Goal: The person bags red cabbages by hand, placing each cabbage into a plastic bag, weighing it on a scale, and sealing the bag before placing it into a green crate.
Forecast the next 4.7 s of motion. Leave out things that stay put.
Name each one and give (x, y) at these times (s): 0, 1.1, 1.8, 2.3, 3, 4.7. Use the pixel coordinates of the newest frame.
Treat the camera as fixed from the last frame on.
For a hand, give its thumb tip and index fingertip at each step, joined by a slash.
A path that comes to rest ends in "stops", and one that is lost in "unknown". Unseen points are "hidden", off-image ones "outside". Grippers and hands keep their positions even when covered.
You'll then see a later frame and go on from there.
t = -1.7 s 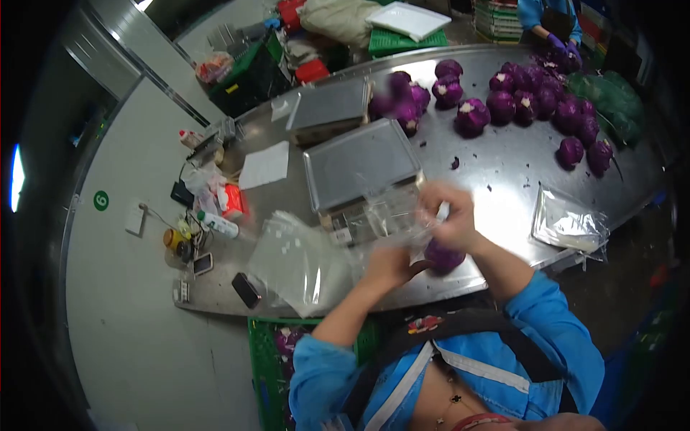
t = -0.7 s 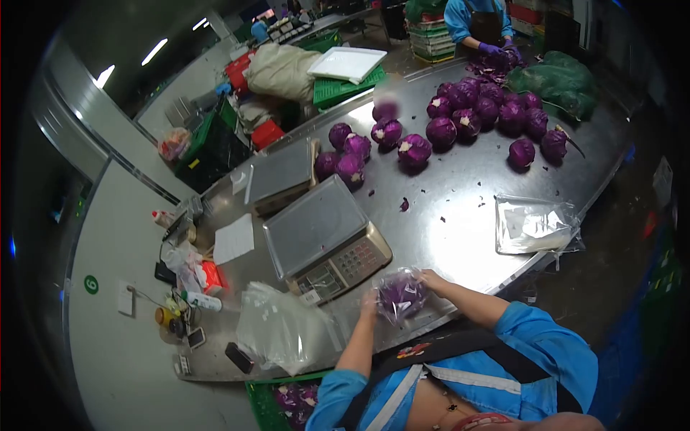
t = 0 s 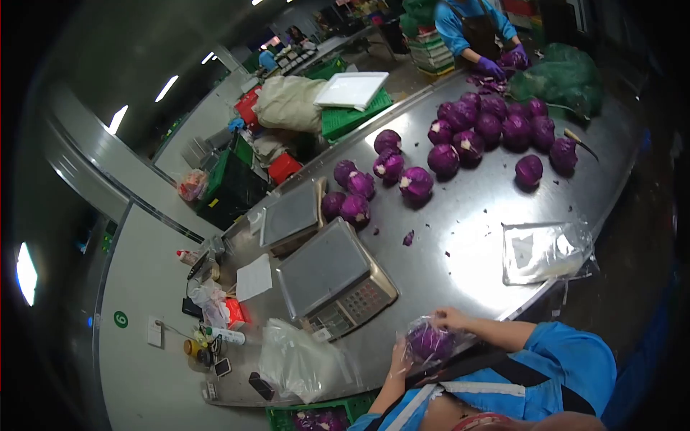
red cabbage: (430, 342) (418, 328) (414, 343) (414, 343) (414, 343) outside
clear plastic bag: (431, 346) (408, 333) (418, 368) (417, 383) (420, 385) outside
left hand: (413, 341)/(414, 335) (371, 316)/(375, 328) (392, 389)/(380, 382) (405, 414)/(415, 416) (387, 430)/(391, 428) outside
right hand: (431, 324)/(429, 318) (440, 338)/(430, 324) (452, 401)/(454, 397) (416, 427)/(411, 420) (533, 365)/(535, 356) outside/(351, 428)

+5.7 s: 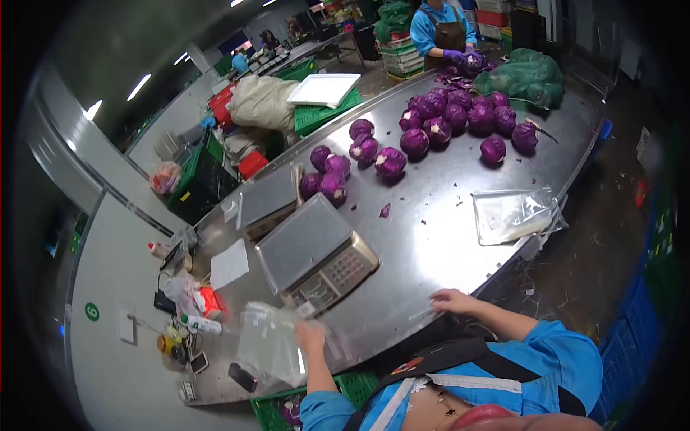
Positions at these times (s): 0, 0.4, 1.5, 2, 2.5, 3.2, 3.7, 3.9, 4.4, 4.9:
red cabbage with pale stem: (390, 163) (390, 163) (407, 220) (412, 281) (412, 281) (412, 281) (406, 242) (408, 241) (415, 244) (434, 281)
clear plastic bag: hidden (304, 333) (316, 325) (370, 306) (347, 294) (402, 297) (415, 273) (415, 258) (414, 245) (435, 281)
left hand: (323, 326)/(307, 321) (341, 326)/(322, 326) (330, 327)/(330, 327) (371, 309)/(367, 303) (379, 333)/(370, 329) (379, 289)/(379, 290) (387, 240)/(387, 234) (386, 236)/(385, 233) (393, 248)/(395, 247) (405, 281)/(408, 277)
right hand: (433, 305)/(430, 300) (483, 176)/(492, 165) (402, 200)/(401, 185) (381, 312)/(370, 283) (356, 300)/(366, 295) (419, 265)/(422, 260) (418, 234)/(421, 220) (420, 227)/(417, 220) (421, 222)/(416, 221) (431, 254)/(427, 255)

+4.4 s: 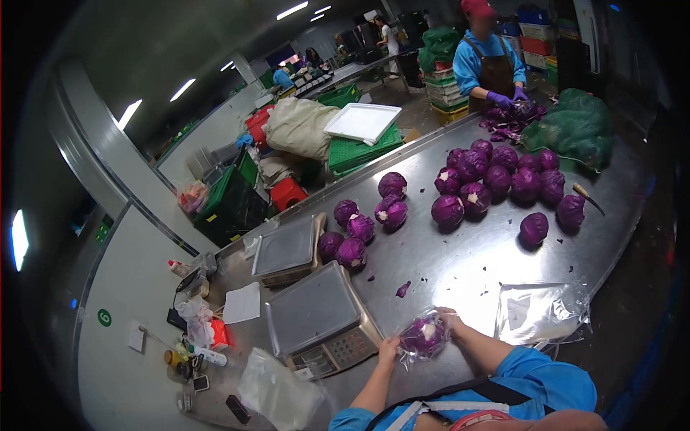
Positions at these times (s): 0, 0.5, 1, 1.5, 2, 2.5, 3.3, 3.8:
red cabbage with pale stem: (425, 335) (435, 377) (416, 381) (416, 381) (416, 381) (416, 381) (416, 381) (431, 388)
clear plastic bag: (423, 338) (435, 380) (412, 399) (423, 427) outside outside (425, 423) (424, 395)
left hand: (400, 338)/(403, 337) (403, 376)/(408, 371) outside outside outside outside outside/(411, 425) (416, 391)/(414, 383)
right hand: (436, 315)/(431, 312) (437, 354)/(434, 352) (452, 413)/(447, 409) outside outside outside (454, 419)/(447, 413) (454, 380)/(449, 391)

